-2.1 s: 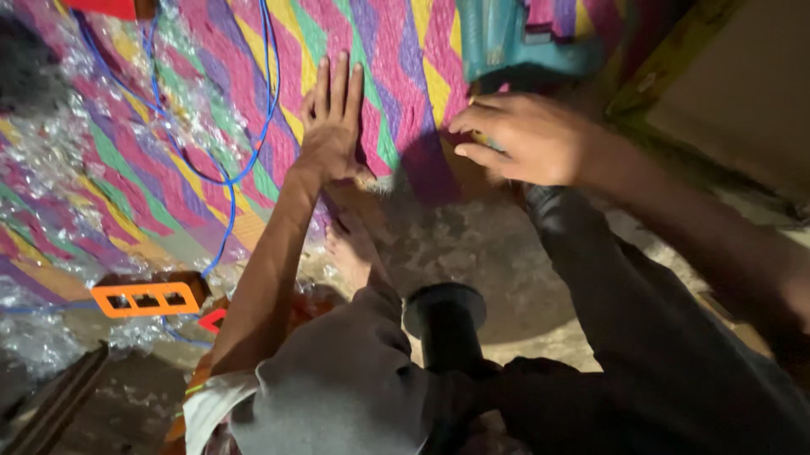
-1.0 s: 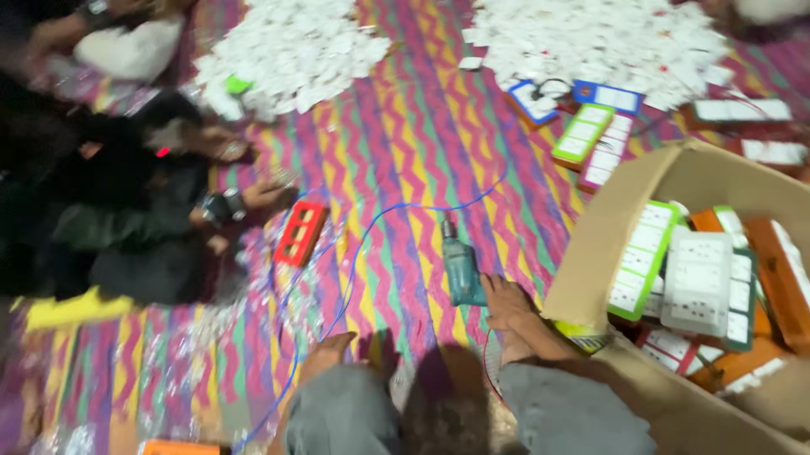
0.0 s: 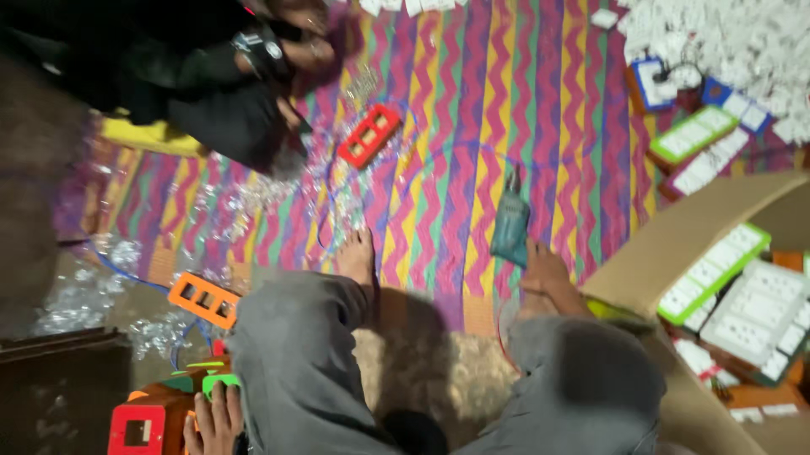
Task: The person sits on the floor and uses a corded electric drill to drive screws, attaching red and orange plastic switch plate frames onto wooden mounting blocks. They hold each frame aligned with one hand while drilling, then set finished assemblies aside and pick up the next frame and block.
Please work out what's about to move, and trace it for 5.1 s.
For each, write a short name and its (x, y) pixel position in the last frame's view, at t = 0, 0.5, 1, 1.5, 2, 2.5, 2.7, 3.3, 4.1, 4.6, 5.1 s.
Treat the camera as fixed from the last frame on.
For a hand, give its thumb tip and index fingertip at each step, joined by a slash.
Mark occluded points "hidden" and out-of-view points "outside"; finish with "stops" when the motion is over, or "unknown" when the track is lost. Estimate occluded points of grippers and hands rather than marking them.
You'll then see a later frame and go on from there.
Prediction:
teal corded electric drill: (511, 224) (509, 223) (510, 226) (512, 226) (505, 220) (495, 211) (485, 203) (514, 234) (494, 224) stops
red switch frame on wooden block: (138, 431) (138, 431) (135, 454) (81, 376) (404, 201) (436, 227) (438, 233) stops
left hand: (227, 396)/(225, 383) (241, 442)/(201, 444) (210, 433)/(124, 430) (143, 395)/(57, 380) (435, 229)/(435, 185) (439, 267)/(442, 225) (443, 274)/(443, 233) (452, 282)/(450, 249) (453, 279)/(446, 237) stops
right hand: (519, 281)/(528, 231) (524, 283)/(533, 236) (529, 281)/(541, 224) (529, 284)/(542, 230) (523, 280)/(544, 239) (530, 280)/(544, 253) (530, 270)/(543, 253) (607, 310)/(597, 306) (571, 292)/(563, 280) stops

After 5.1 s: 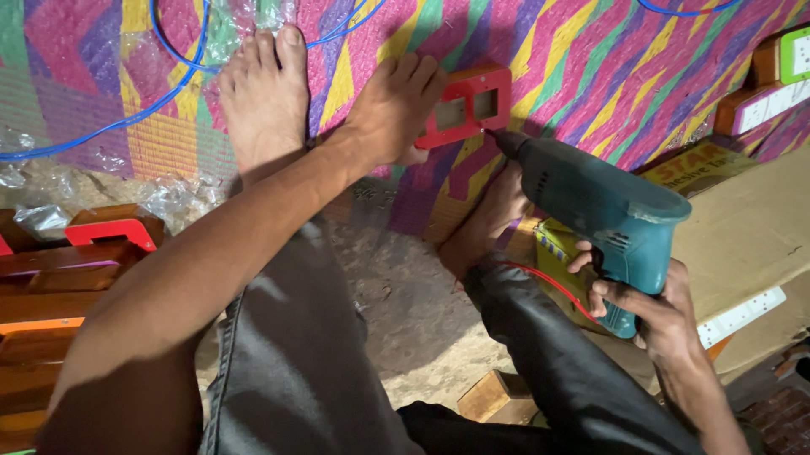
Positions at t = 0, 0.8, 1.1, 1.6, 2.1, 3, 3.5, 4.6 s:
teal corded electric drill: (602, 200) (591, 194) (586, 189) (610, 185) (606, 193) (631, 174) (648, 164) (627, 159)
left hand: (417, 147)/(435, 76) (420, 146)/(433, 75) (419, 145)/(434, 79) (425, 150)/(442, 79) (425, 149)/(436, 77) (420, 141)/(441, 73) (466, 146)/(485, 130) (466, 132)/(467, 114)
right hand: (604, 290)/(589, 245) (592, 285)/(582, 265) (592, 281)/(583, 265) (625, 273)/(596, 230) (595, 272)/(587, 245) (644, 263)/(617, 213) (645, 263)/(624, 212) (628, 231)/(608, 199)

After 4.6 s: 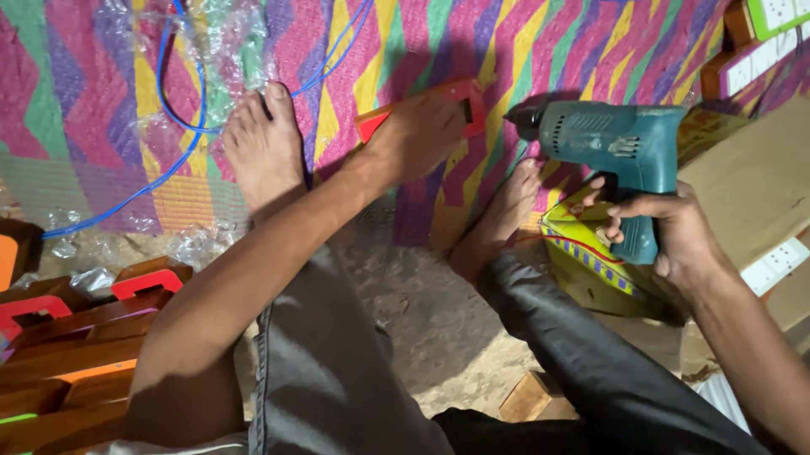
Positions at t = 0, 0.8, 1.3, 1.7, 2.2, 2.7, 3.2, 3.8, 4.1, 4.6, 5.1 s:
teal corded electric drill: (610, 142) (596, 190) (594, 187) (588, 186) (586, 183) (585, 182) (616, 158) (593, 154) (594, 155) (592, 155) (583, 147)
red switch frame on wooden block: (421, 118) (425, 123) (427, 122) (427, 122) (428, 122) (428, 122) (428, 121) (424, 142) stops
left hand: (453, 143)/(451, 127) (420, 152)/(427, 86) (423, 154)/(427, 84) (422, 156)/(426, 85) (423, 157)/(426, 84) (424, 155)/(425, 83) (423, 149)/(426, 82) (413, 174)/(435, 115) (414, 175)/(426, 126) (415, 174)/(430, 119) (414, 171)/(424, 136)
right hand: (625, 210)/(601, 183) (623, 277)/(595, 234) (612, 272)/(591, 229) (605, 270)/(586, 227) (604, 269)/(586, 227) (613, 269)/(592, 238) (650, 232)/(613, 199) (627, 252)/(599, 213) (627, 251)/(600, 211) (623, 248)/(597, 210) (621, 244)/(604, 213)

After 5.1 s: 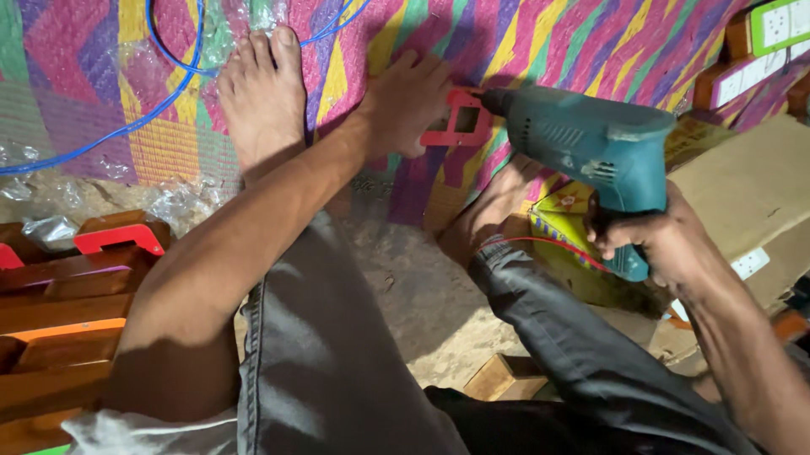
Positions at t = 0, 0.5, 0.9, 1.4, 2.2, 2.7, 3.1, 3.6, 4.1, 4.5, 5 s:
teal corded electric drill: (590, 139) (629, 125) (626, 113) (601, 134) (583, 181) (578, 176) (570, 175) (591, 164) (615, 157) (597, 167) (586, 168)
red switch frame on wooden block: (430, 115) (429, 115) (433, 90) (433, 87) (432, 97) (432, 97) (433, 97) (431, 96) (432, 116) stops
left hand: (412, 147)/(426, 111) (411, 147)/(429, 108) (446, 111)/(461, 96) (427, 129)/(437, 42) (415, 133)/(424, 77) (419, 135)/(425, 74) (420, 133)/(431, 76) (418, 131)/(424, 85) (405, 130)/(430, 95) (419, 121)/(432, 102) (421, 117)/(433, 101)
right hand: (615, 238)/(601, 207) (642, 211)/(618, 175) (633, 151)/(622, 143) (595, 188)/(587, 176) (604, 261)/(594, 235) (599, 253)/(591, 231) (595, 247)/(587, 241) (602, 233)/(591, 206) (632, 237)/(613, 214) (622, 249)/(604, 222) (612, 250)/(594, 219)

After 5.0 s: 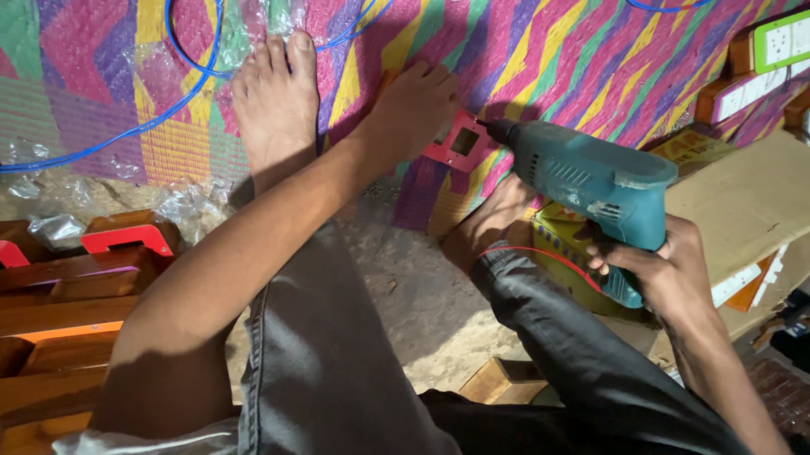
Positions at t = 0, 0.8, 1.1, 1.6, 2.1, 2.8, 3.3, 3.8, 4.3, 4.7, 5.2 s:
teal corded electric drill: (592, 179) (595, 164) (609, 157) (626, 137) (605, 144) (602, 141) (602, 144) (615, 150) (577, 200) (567, 195) (555, 190)
red switch frame on wooden block: (438, 124) (438, 125) (439, 124) (431, 122) (427, 121) (425, 124) (413, 128) (406, 111) (398, 111) (392, 102) (392, 103)
left hand: (428, 122)/(441, 106) (431, 126)/(438, 109) (430, 124)/(441, 107) (419, 132)/(440, 115) (417, 141)/(423, 134) (414, 143)/(415, 134) (405, 141)/(398, 140) (393, 127)/(399, 122) (382, 137)/(388, 137) (391, 128)/(395, 130) (392, 129)/(400, 129)
right hand: (615, 260)/(598, 229) (620, 245)/(614, 231) (632, 225)/(613, 204) (636, 201)/(625, 189) (616, 206)/(614, 201) (614, 205)/(612, 207) (611, 206)/(610, 209) (624, 216)/(615, 199) (600, 283)/(590, 255) (580, 272)/(574, 252) (564, 263)/(559, 239)

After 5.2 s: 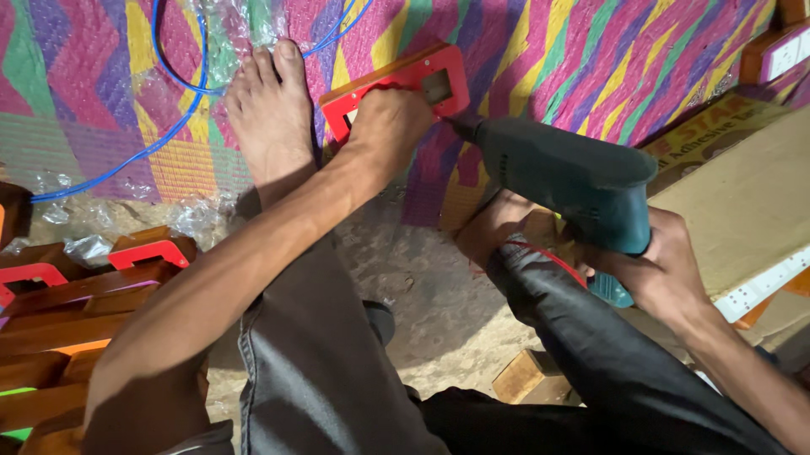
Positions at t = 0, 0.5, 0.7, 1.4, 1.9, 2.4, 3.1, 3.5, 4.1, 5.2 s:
teal corded electric drill: (570, 177) (568, 171) (566, 172) (569, 175) (561, 178) (542, 193) (553, 171) (560, 165) (567, 160) (600, 134)
left hand: (399, 125)/(407, 124) (400, 129)/(408, 127) (400, 128)/(408, 128) (401, 130)/(410, 128) (400, 133)/(409, 128) (406, 126)/(414, 126) (410, 125)/(416, 126) (414, 126)/(421, 126) (418, 123)/(424, 125) (408, 124)/(413, 126)
right hand: (582, 254)/(577, 229) (580, 249)/(578, 227) (581, 250)/(578, 225) (585, 255)/(580, 230) (592, 261)/(585, 237) (619, 254)/(604, 202) (596, 237)/(598, 205) (600, 236)/(621, 226) (600, 239)/(601, 211) (628, 197)/(627, 169)

